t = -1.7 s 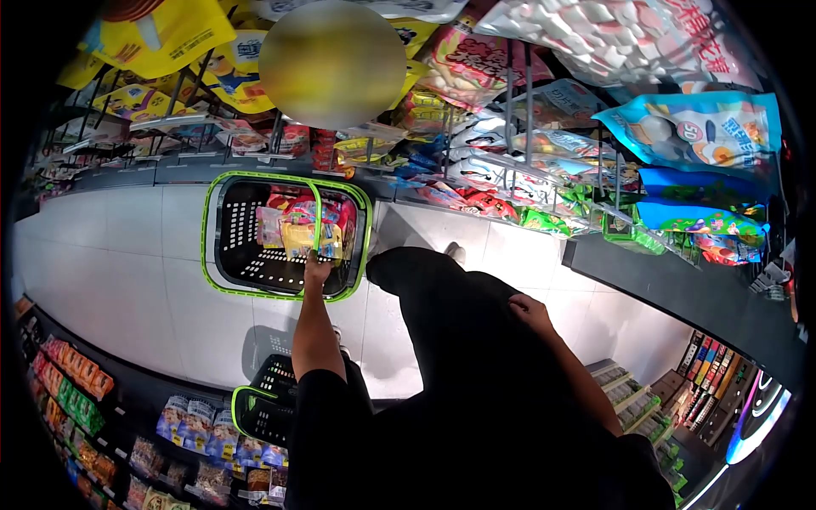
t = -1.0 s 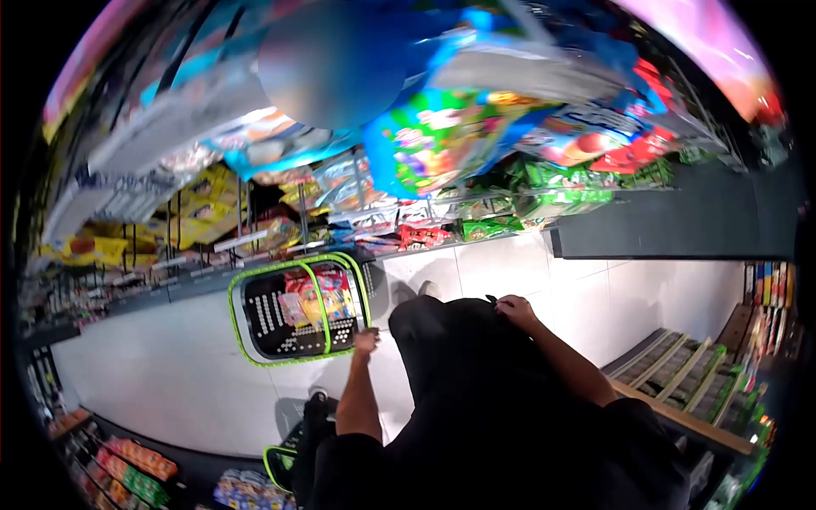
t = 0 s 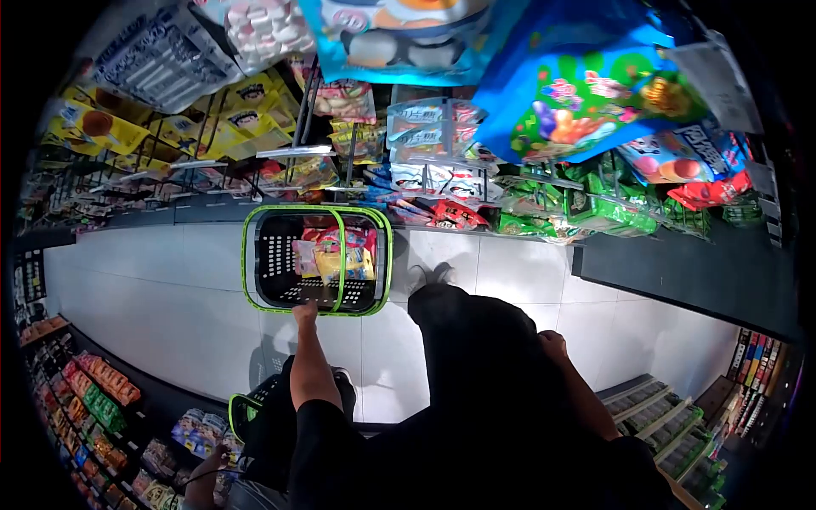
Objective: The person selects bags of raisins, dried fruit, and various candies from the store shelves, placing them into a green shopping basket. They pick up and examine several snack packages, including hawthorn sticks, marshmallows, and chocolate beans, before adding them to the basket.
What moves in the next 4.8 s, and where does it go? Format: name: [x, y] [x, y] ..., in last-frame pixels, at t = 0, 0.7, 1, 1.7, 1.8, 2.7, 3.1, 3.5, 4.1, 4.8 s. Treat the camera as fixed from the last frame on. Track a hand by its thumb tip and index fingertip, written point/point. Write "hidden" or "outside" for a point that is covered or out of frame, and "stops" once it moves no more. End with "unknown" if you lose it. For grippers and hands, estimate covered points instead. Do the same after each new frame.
black shopping basket with green handles: [318, 260] [321, 259] [346, 267] [473, 320] [487, 326] [568, 330] [572, 325] [587, 323] [621, 327] [605, 318]
left hand: [314, 295]/[309, 295] [286, 310]/[292, 315] [292, 331]/[298, 336] [511, 341]/[501, 342] [526, 343]/[517, 341] [589, 372]/[587, 364] [494, 377]/[493, 372] [513, 381]/[514, 378] [528, 378]/[527, 373] [506, 398]/[500, 394]
right hand: [538, 336]/[538, 338] [546, 346]/[549, 347] [542, 347]/[543, 346] [576, 362]/[572, 361] [580, 363]/[577, 361] [623, 345]/[620, 346] [641, 341]/[638, 341] [663, 342]/[660, 340] [641, 341]/[640, 336] [581, 334]/[582, 329]

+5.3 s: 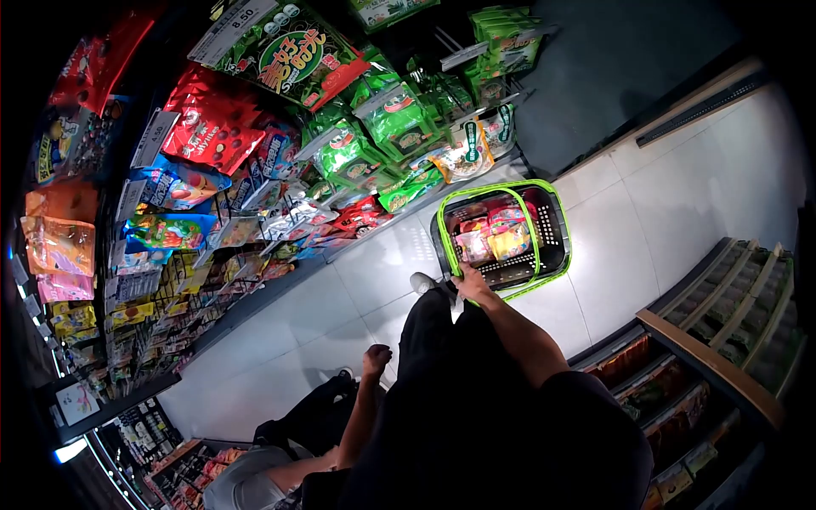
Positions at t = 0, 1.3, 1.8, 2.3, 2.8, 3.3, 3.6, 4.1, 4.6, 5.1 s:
black shopping basket with green handles: [502, 237] [498, 213] stops
small bright green snack bag: [345, 157] [345, 157] [345, 157] [345, 157] [345, 157] [346, 182] [358, 206] [416, 267] [468, 234] [487, 240]
left hand: [388, 351]/[388, 348] [364, 294]/[367, 295] [371, 295]/[370, 295] [317, 160]/[300, 156] [308, 153]/[305, 150] [303, 169]/[304, 172] [322, 201]/[324, 200] [395, 274]/[401, 265] [457, 253]/[455, 238] [423, 319]/[419, 315]
right hand: [452, 277]/[457, 268] [462, 262]/[467, 258] [464, 265]/[468, 259] [456, 280]/[457, 275] [409, 206]/[409, 199] [345, 156]/[358, 132] [362, 195]/[366, 181] [433, 284]/[434, 267] [486, 244]/[486, 236] [490, 241]/[490, 244]

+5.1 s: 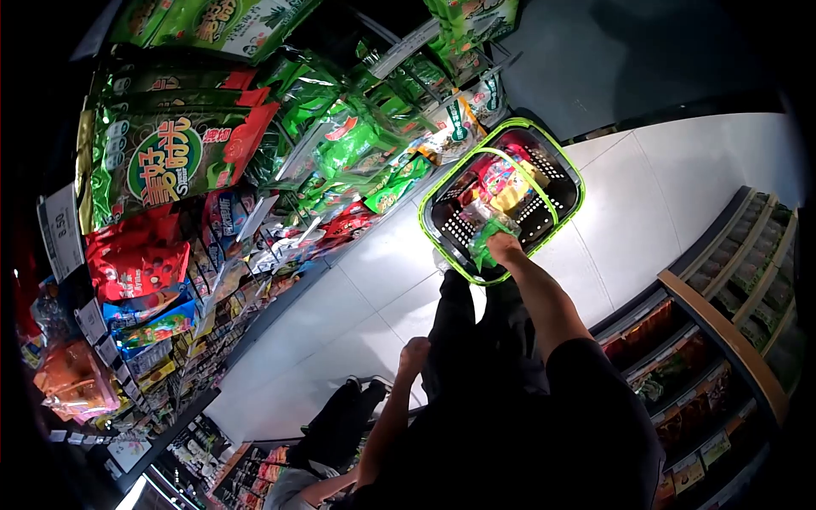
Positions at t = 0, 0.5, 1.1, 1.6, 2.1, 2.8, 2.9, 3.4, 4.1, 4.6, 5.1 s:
dark green seaweed packet with red edge: [168, 162] [168, 162] [168, 162] [168, 162] [153, 173] [183, 271] [182, 297] [404, 283] [465, 274] [468, 223] [458, 226]
left hand: [429, 344]/[424, 338] [435, 346]/[431, 341] [409, 330]/[413, 323] [285, 267]/[257, 250] [146, 221]/[127, 211] [137, 309]/[135, 261] [131, 340]/[128, 289] [367, 306]/[351, 278] [415, 307]/[408, 292] [418, 370]/[419, 371] [414, 364]/[410, 366]
right hand: [492, 243]/[493, 244] [498, 253]/[499, 255] [521, 272]/[522, 273] [424, 231]/[426, 224] [137, 189]/[144, 142] [137, 274]/[149, 242] [137, 298]/[153, 266] [425, 312]/[455, 250] [491, 281]/[497, 264] [476, 224]/[473, 215] [486, 283]/[489, 278]

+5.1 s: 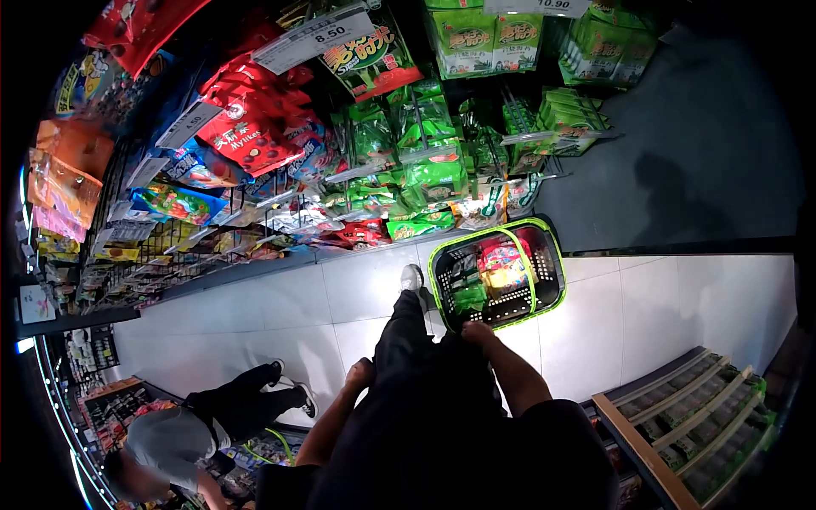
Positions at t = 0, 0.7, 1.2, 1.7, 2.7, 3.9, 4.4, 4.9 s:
light green seaweed multipack: [487, 41] [487, 41] [487, 41] [491, 28] [529, 199] [474, 268] [463, 271] [463, 271]
left hand: [375, 372]/[369, 373] [392, 263]/[396, 257] [446, 156]/[448, 138] [477, 58]/[427, 25] [504, 232]/[492, 192] [375, 395]/[363, 388] [391, 350]/[388, 343] [356, 299]/[354, 294]
right hand: [462, 332]/[465, 329] [460, 245]/[463, 239] [484, 151]/[481, 147] [524, 69]/[562, 58] [585, 239]/[605, 218] [473, 272]/[476, 273] [463, 309]/[468, 311] [473, 324]/[477, 325]

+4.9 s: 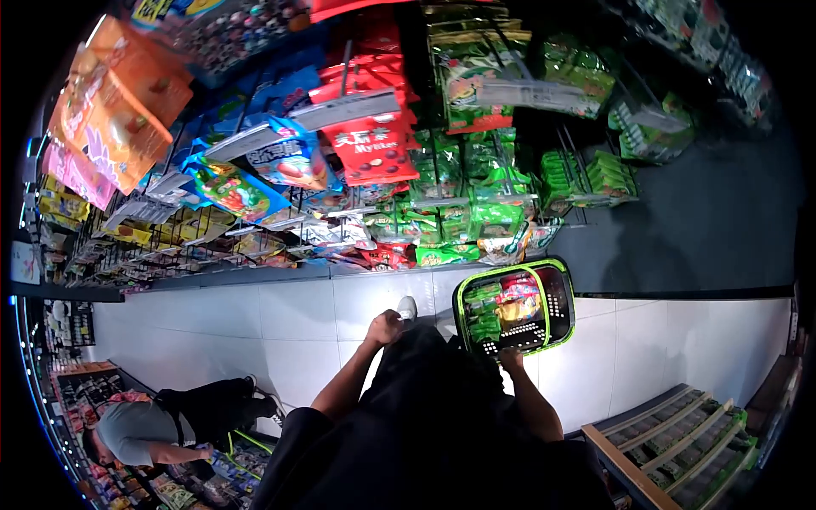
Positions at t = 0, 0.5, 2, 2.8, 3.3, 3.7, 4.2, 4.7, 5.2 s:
red Mylikes chocolate bag: [372, 147] [372, 147] [412, 277] [474, 325] [507, 329] [492, 320] [488, 314] stops
left hand: [402, 321]/[398, 317] [342, 216]/[323, 185] [400, 310]/[403, 262] [460, 341]/[484, 306] [369, 339]/[364, 330] [359, 361]/[352, 355] [363, 365]/[356, 358] [366, 364]/[358, 356] [369, 356]/[364, 350]
right hand: [498, 352]/[500, 354] [408, 213]/[417, 196] [407, 307]/[433, 280] [502, 341]/[506, 339] [515, 328]/[514, 333] [498, 321]/[501, 329] [489, 323]/[487, 328] [475, 340]/[474, 343] [471, 345]/[468, 348]

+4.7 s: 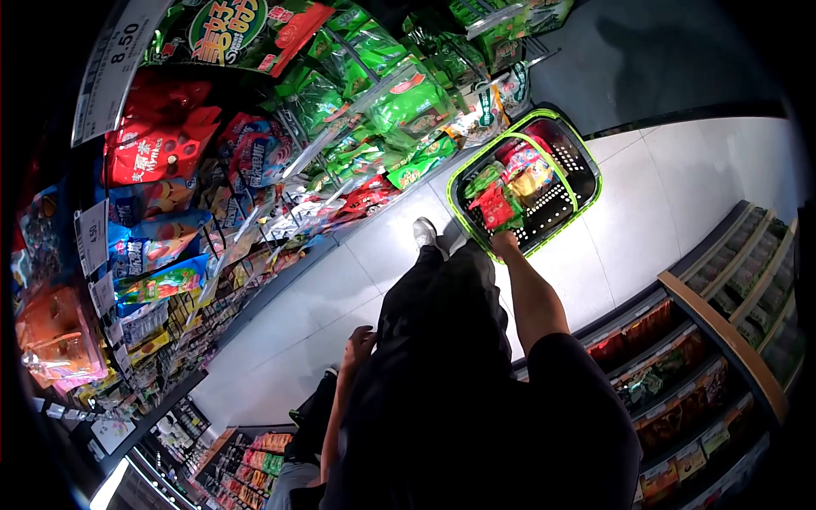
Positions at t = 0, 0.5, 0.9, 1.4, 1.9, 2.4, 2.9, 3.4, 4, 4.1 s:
pink and blue candy bag: [258, 152] [258, 152] [258, 152] [258, 152] [275, 183] [296, 217] [340, 261] [408, 272] [537, 214] [546, 210]
left hand: [376, 335]/[369, 328] [376, 325]/[372, 319] [357, 310]/[356, 307] [289, 231]/[281, 221] [262, 180]/[255, 179] [275, 235]/[280, 226] [329, 277]/[327, 259] [398, 284]/[400, 258] [378, 299]/[376, 298] [374, 306]/[371, 305]
right hand: [492, 241]/[494, 244] [484, 253]/[484, 258] [496, 255]/[501, 254] [384, 238]/[386, 232] [321, 254]/[322, 245] [289, 232]/[321, 186] [354, 275]/[366, 244] [422, 286]/[424, 271] [534, 228]/[540, 226] [548, 212]/[547, 224]

